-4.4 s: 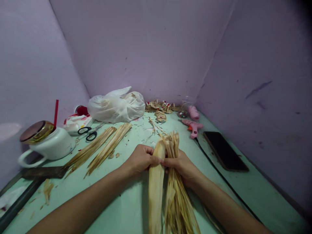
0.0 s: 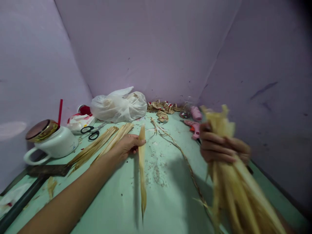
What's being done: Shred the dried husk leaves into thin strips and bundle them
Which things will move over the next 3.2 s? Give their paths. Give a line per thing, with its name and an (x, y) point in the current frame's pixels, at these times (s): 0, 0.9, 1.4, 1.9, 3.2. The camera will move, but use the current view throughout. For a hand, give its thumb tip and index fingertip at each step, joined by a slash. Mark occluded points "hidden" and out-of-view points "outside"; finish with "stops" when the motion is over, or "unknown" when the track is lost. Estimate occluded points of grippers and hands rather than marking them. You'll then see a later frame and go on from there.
bundle of shredded husk strips: (230, 174) (178, 186) (177, 186) (178, 183) (177, 193)
wide dried husk leaf: (142, 170) (158, 184) (161, 184) (163, 177) (156, 188)
left hand: (147, 142)/(143, 144) (165, 159)/(157, 155) (166, 159)/(160, 163) (159, 146)/(155, 149) (162, 152)/(158, 153)
right hand: (212, 134)/(196, 128) (162, 158)/(164, 155) (162, 161)/(163, 156) (169, 154)/(171, 152) (163, 158)/(158, 156)

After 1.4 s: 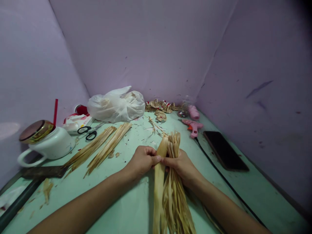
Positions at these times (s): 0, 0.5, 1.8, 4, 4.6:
bundle of shredded husk strips: (175, 185) (176, 182) (175, 192) (176, 173) (175, 183)
wide dried husk leaf: (159, 183) (161, 176) (154, 187) hidden hidden
left hand: (164, 159)/(158, 162) (157, 146)/(153, 149) (159, 151)/(156, 152) unknown
right hand: (160, 161)/(161, 156) (166, 154)/(169, 151) (161, 158)/(156, 155) (160, 152)/(164, 155) (159, 159)/(162, 157)

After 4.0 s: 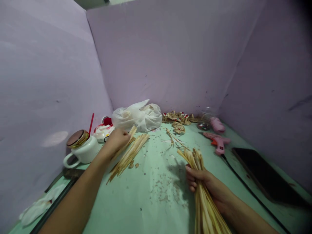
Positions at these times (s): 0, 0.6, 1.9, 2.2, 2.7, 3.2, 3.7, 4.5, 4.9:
bundle of shredded husk strips: (204, 195) (204, 207) (202, 207) (202, 208) (201, 209) (203, 202) (207, 205) (199, 200) (202, 201)
narrow dried husk leaf: hidden (182, 198) (179, 198) (185, 202) (186, 204) (176, 180) (153, 183) hidden hidden
few pale dried husk leaves: hidden hidden hidden hidden hidden hidden hidden (131, 151) (132, 143)
right hand: (184, 168)/(188, 171) (184, 175)/(186, 174) (186, 175)/(185, 171) (184, 178)/(184, 172) (185, 179)/(184, 173) (190, 171)/(193, 167) (189, 171)/(190, 172) (184, 175)/(183, 171) (185, 174)/(185, 171)

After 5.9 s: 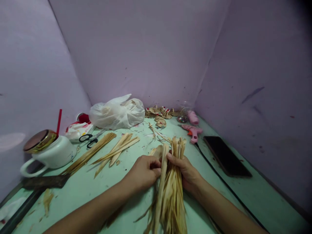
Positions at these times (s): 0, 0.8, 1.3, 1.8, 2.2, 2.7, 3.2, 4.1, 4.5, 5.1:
bundle of shredded husk strips: (175, 187) (177, 186) (175, 188) (172, 189) (174, 191) (175, 190) (174, 191) (174, 193) (173, 191) (223, 179)
few pale dried husk leaves: (149, 169) (134, 181) (135, 180) (154, 184) (154, 185) (154, 182) (150, 185) (154, 187) (152, 183) (136, 171)
left hand: (161, 172)/(163, 174) (144, 160)/(144, 161) (154, 159)/(151, 158) (164, 170)/(157, 166) (162, 167)/(157, 164) (159, 161)/(153, 160) (162, 163)/(158, 160) (165, 166)/(163, 168) (160, 160)/(157, 160) (148, 149)/(145, 148)
right hand: (166, 156)/(165, 156) (166, 160)/(162, 154) (164, 163)/(162, 157) (162, 166)/(158, 158) (161, 165)/(157, 163) (163, 162)/(166, 159) (162, 163)/(166, 163) (166, 169)/(164, 162) (163, 166)/(163, 162) (211, 146)/(205, 145)

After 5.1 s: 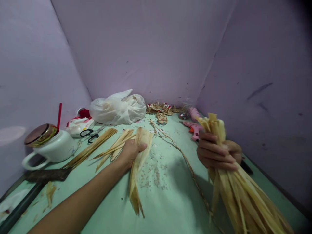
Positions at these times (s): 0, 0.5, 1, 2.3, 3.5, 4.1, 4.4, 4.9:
bundle of shredded husk strips: (227, 175) (177, 187) (176, 187) hidden (177, 188) (178, 188) (179, 188) (201, 183)
few pale dried husk leaves: (137, 166) (155, 179) (156, 181) (139, 171) (145, 180) (146, 184) (145, 185) (138, 176)
left hand: (150, 145)/(147, 143) (167, 159)/(164, 158) (167, 163)/(165, 166) (152, 149)/(145, 150) (164, 165)/(157, 169) (167, 167)/(158, 171) (170, 167)/(160, 169) (158, 151)/(153, 154)
right hand: (215, 142)/(209, 141) (163, 158)/(165, 156) (162, 164)/(163, 159) unknown

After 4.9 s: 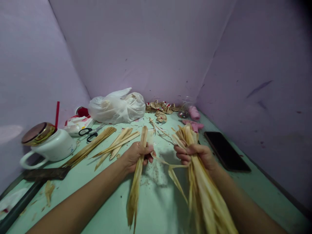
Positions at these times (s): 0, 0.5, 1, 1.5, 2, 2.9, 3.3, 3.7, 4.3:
bundle of shredded husk strips: (200, 181) (190, 181) (181, 182) (173, 186) stops
few pale dried husk leaves: (137, 174) (133, 171) (142, 181) (154, 183) (155, 184) (150, 184) stops
left hand: (157, 149)/(152, 152) (152, 145)/(145, 148) (159, 147)/(159, 155) (161, 147)/(168, 159) (161, 146)/(171, 162) (167, 158)/(163, 157) (168, 161)/(163, 162) stops

